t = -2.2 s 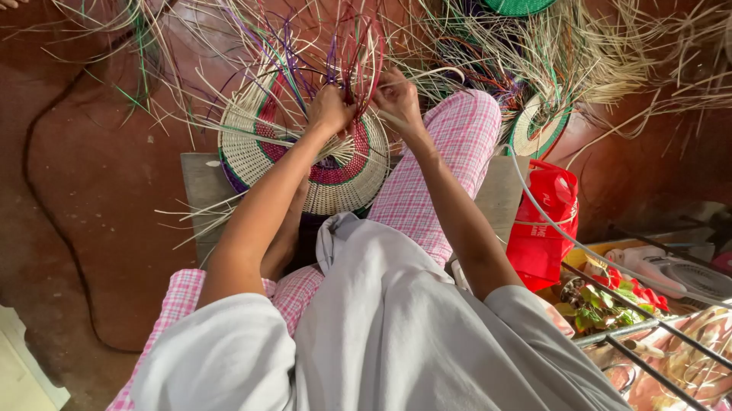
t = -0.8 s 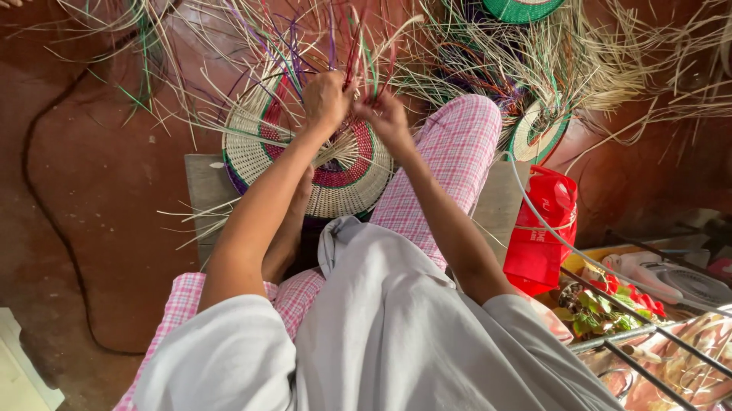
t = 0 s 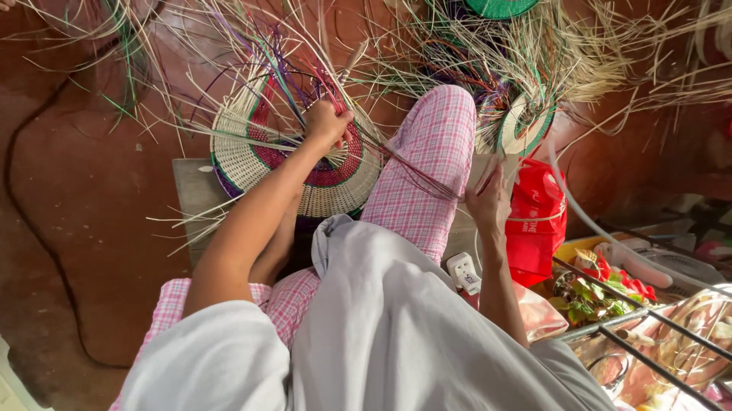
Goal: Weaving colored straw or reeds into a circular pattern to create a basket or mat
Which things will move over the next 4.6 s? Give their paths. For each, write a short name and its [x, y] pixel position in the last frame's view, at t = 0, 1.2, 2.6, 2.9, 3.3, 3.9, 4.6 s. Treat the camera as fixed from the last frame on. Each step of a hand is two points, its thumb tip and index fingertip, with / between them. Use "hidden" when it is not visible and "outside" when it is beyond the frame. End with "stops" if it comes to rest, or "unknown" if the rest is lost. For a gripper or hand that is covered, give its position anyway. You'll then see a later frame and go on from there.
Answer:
left hand: [352, 115]/[347, 125] [334, 111]/[353, 107] [339, 111]/[362, 96] [338, 114]/[348, 93] [342, 111]/[349, 97] [329, 101]/[333, 113] [342, 101]/[337, 112]
right hand: [467, 186]/[498, 163] [367, 131]/[372, 144] [364, 103]/[355, 93] [352, 102]/[352, 98] [359, 98]/[357, 94] [361, 92]/[361, 92] [364, 81]/[359, 80]

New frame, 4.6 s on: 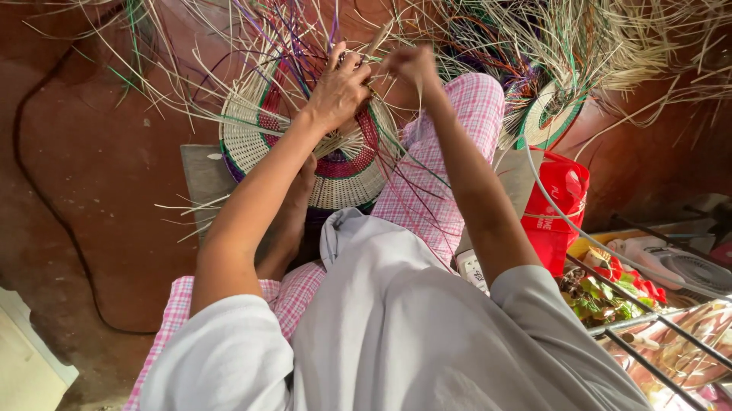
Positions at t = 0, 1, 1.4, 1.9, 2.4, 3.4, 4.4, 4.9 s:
left hand: [362, 88]/[357, 100] [374, 99]/[369, 98] [379, 85]/[376, 90] [379, 79]/[376, 84] [377, 96]/[374, 93] [378, 95]/[368, 98] [387, 66]/[382, 73] [376, 101]/[372, 94]
right hand: [388, 65]/[382, 63] [389, 94]/[381, 100] [452, 16]/[442, 19] [388, 98]/[378, 100] [372, 96]/[373, 88] [386, 98]/[375, 93] [389, 102]/[382, 107] [378, 90]/[377, 85]

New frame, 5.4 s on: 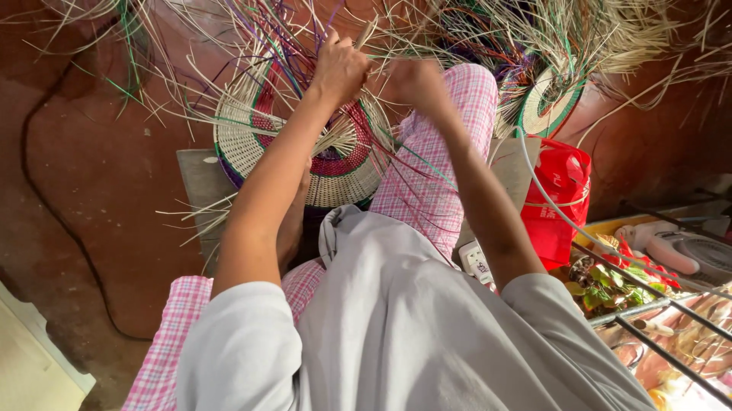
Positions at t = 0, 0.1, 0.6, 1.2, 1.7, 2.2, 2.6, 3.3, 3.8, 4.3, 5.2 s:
left hand: [347, 64]/[351, 79] [363, 59]/[353, 78] [348, 84]/[353, 95] [316, 143]/[311, 148] [310, 136]/[311, 129] [306, 137]/[306, 146] [303, 137]/[303, 142] [280, 22]/[280, 10] [327, 113]/[321, 98] [340, 114]/[330, 113] [326, 116]/[334, 124]
right hand: [388, 77]/[396, 90] [367, 98]/[363, 98] [369, 89]/[360, 84] [365, 120]/[362, 116] [358, 93]/[355, 89] [353, 103]/[349, 96] [341, 106]/[333, 107] [337, 102]/[336, 103] [344, 110]/[343, 109] [346, 115]/[347, 107] [367, 89]/[357, 82]

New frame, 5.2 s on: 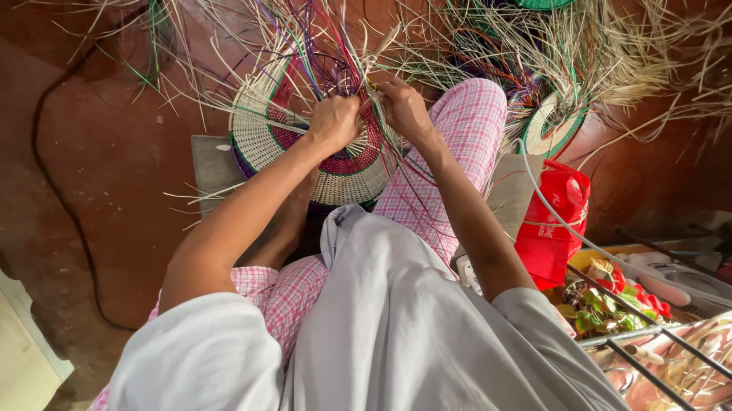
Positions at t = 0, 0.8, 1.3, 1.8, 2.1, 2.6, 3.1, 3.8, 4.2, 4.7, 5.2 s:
left hand: [343, 116]/[350, 124] [313, 172]/[305, 177] [267, 195]/[258, 208] [376, 90]/[355, 104] [346, 55]/[341, 73] outside/[348, 14] [362, 112]/[355, 118] [367, 116]/[358, 121] [368, 104]/[367, 123] [369, 124]/[360, 123] [372, 112]/[363, 121]
right hand: [384, 94]/[375, 86] [345, 145]/[335, 145] [332, 157]/[323, 154] [405, 98]/[402, 100] [403, 109]/[395, 97] [359, 111]/[363, 110] [374, 131]/[370, 133] [363, 127]/[370, 121] [370, 91]/[373, 88] [370, 96]/[374, 94] [379, 96]/[383, 93]

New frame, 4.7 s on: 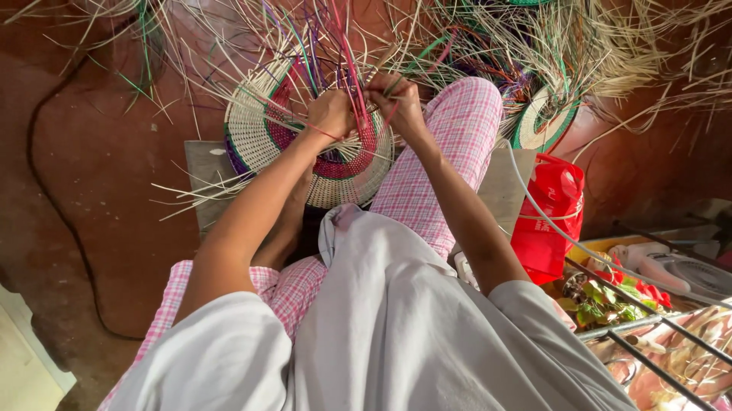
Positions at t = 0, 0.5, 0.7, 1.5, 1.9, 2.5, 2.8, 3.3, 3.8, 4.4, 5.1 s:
left hand: [361, 123]/[352, 123] [364, 112]/[355, 121] [364, 113]/[360, 121] [366, 108]/[359, 113] [377, 97]/[368, 117] [363, 105]/[364, 117] [363, 102]/[360, 114] [345, 111]/[354, 111] [365, 108]/[356, 109] [352, 108]/[354, 114] [361, 106]/[354, 113]
right hand: [361, 96]/[365, 93] [370, 95]/[374, 92] [364, 97]/[366, 93] [370, 117]/[368, 116] [370, 92]/[371, 85] [375, 77]/[373, 67] [372, 111]/[378, 111] [372, 93]/[372, 93] [376, 101]/[384, 100] [378, 99]/[380, 100] [368, 98]/[375, 93]

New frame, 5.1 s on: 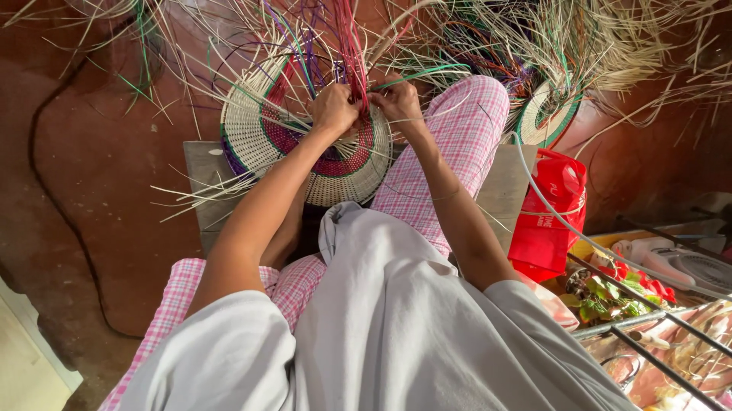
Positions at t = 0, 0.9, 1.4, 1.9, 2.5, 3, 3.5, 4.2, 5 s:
left hand: [359, 103]/[351, 111] [359, 98]/[353, 105] [327, 50]/[330, 61] [367, 129]/[373, 100] [365, 124]/[374, 95] [357, 109]/[377, 91] [372, 88]/[363, 98] [378, 73]/[374, 72] [378, 95]/[376, 87]
right hand: [365, 95]/[372, 89] [382, 94]/[377, 91] [390, 120]/[397, 102] [471, 177]/[482, 161] [432, 134]/[423, 127] [376, 93]/[372, 96] [402, 59]/[402, 59] [381, 101]/[373, 100] [382, 86]/[384, 84]

